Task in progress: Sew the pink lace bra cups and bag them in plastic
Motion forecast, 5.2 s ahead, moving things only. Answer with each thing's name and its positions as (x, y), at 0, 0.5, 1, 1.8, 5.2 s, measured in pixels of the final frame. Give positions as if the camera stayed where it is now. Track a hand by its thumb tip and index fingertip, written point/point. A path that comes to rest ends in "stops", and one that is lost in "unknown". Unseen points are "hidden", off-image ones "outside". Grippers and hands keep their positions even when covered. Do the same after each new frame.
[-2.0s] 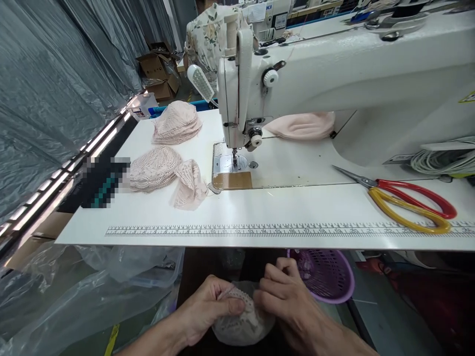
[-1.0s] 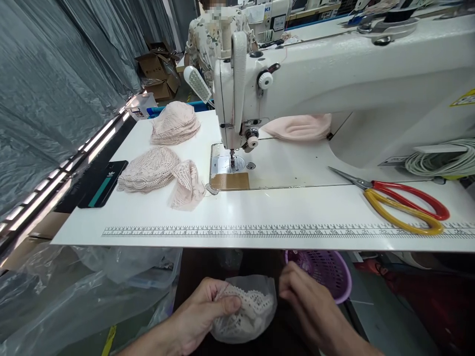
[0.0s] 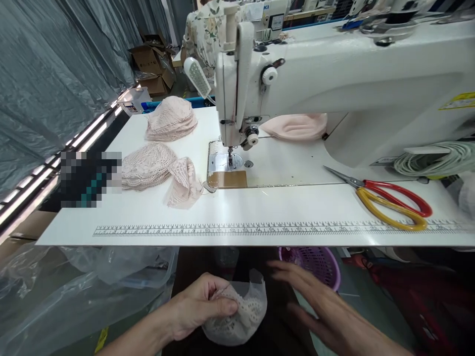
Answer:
pink lace and mesh bra cup piece: (240, 313) (227, 321) (230, 321) (239, 320) (222, 180)
left hand: (240, 307)/(242, 312) (216, 304)/(209, 329) (223, 322)/(210, 329) (238, 333)/(231, 328) (224, 160)/(234, 165)
right hand: (295, 304)/(280, 279) (255, 350)/(250, 332) (251, 343)/(249, 334) (260, 354)/(255, 335) (243, 173)/(235, 171)

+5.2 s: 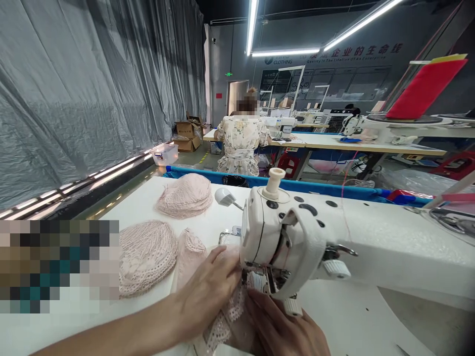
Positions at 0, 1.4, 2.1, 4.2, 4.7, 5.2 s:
pink lace and mesh bra cup piece: (226, 321) (207, 342) hidden hidden hidden hidden
pink lace bra cup panel: (190, 253) (190, 253) (190, 253) outside outside outside
left hand: (235, 281)/(246, 293) (238, 307)/(210, 315) unknown
right hand: (260, 321)/(247, 302) outside/(251, 291) unknown

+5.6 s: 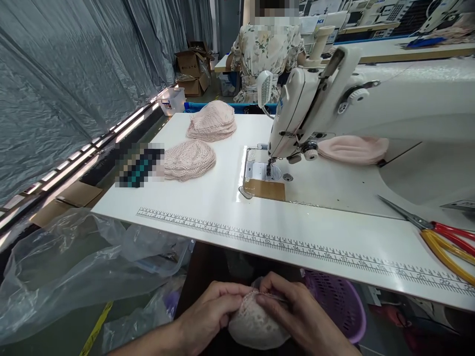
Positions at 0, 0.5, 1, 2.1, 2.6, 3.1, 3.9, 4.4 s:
pink lace and mesh bra cup piece: (256, 321) (259, 315) (256, 314) (243, 314) (242, 319) (250, 334) (249, 342) (250, 344)
pink lace bra cup panel: (256, 324) (259, 316) (258, 315) (247, 316) (245, 319) (252, 333) (252, 342) (253, 345)
left hand: (249, 300)/(260, 294) (267, 327)/(275, 316) (255, 306)/(257, 300) (235, 299)/(234, 305) (242, 315)/(239, 319) (243, 345)/(244, 337) outside/(238, 352) outside/(243, 348)
right hand: (255, 296)/(262, 307) (254, 298)/(260, 310) (264, 294)/(275, 309) (260, 335)/(263, 330) (259, 345)/(255, 328) (259, 340)/(255, 340) outside outside

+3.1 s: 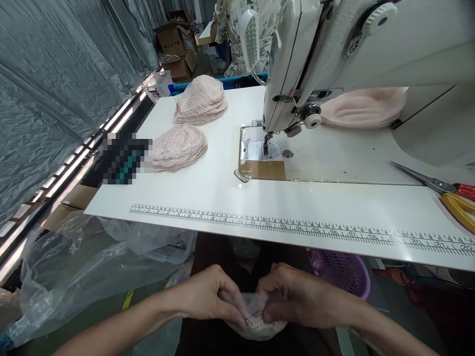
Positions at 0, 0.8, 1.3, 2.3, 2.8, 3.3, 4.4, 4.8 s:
pink lace and mesh bra cup piece: (256, 316) (256, 323) (257, 326) (261, 330) (260, 329) (259, 327) (250, 314) (254, 321)
pink lace bra cup panel: (256, 318) (256, 325) (257, 328) (261, 333) (260, 331) (259, 329) (260, 311) (264, 320)
left hand: (249, 328)/(251, 319) (245, 348)/(245, 334) (250, 346)/(249, 330) outside/(252, 341) outside/(252, 339) outside/(253, 336) (245, 333)/(242, 325) (243, 340)/(232, 335)
right hand: (266, 322)/(261, 321) (273, 353)/(276, 340) (281, 352)/(275, 347) (282, 340)/(279, 343) (279, 354)/(274, 349) outside/(275, 345) outside/(273, 306) (288, 321)/(280, 327)

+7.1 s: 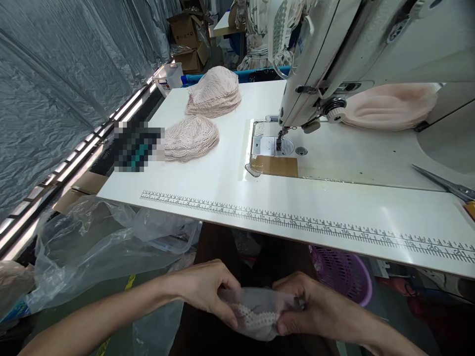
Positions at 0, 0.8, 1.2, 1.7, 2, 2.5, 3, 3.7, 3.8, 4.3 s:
pink lace and mesh bra cup piece: (254, 312) (254, 300) (256, 300) (261, 307) (261, 311) (262, 314) (256, 308) (258, 309) (258, 312) (254, 313)
pink lace bra cup panel: (255, 314) (256, 302) (257, 302) (261, 309) (262, 312) (265, 316) (259, 310) (259, 311) (259, 314) (256, 316)
left hand: (246, 335)/(243, 320) (244, 316)/(252, 286) (245, 309)/(241, 298) (250, 306)/(252, 311) (252, 310)/(257, 310) (247, 311)/(252, 313) (244, 302)/(247, 306) (246, 298)/(246, 302) (245, 303)/(245, 306) (243, 306)/(243, 310)
right hand: (272, 336)/(276, 336) (270, 323)/(281, 325) (276, 320)/(290, 323) (273, 321)/(286, 326) (278, 334)/(280, 331) (280, 335)/(277, 334) (275, 328)/(280, 330) (271, 309)/(281, 317) (272, 318)/(281, 321) (285, 354)/(267, 296)

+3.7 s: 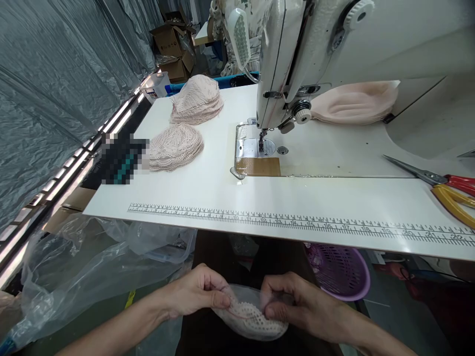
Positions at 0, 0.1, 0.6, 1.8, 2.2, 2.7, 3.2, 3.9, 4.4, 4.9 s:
pink lace and mesh bra cup piece: (249, 313) (249, 317) (247, 318) (228, 303) (224, 294) (209, 292) (245, 271) (269, 307) (272, 301) (282, 299)
pink lace bra cup panel: (249, 315) (249, 319) (247, 321) (231, 305) (226, 296) (246, 305) (385, 148) stops
left hand: (236, 304)/(238, 308) (235, 309)/(238, 311) (234, 312)/(236, 316) (228, 296)/(220, 298) (226, 289)/(218, 292) (222, 263)/(213, 280) (252, 300)/(250, 274) (253, 318)/(250, 325) (257, 303)/(253, 308) (267, 284)/(261, 307)
right hand: (261, 312)/(274, 318) (263, 321)/(273, 323) outside/(259, 298) (249, 302)/(252, 306) (252, 294)/(258, 303) (277, 279)/(277, 295) unknown

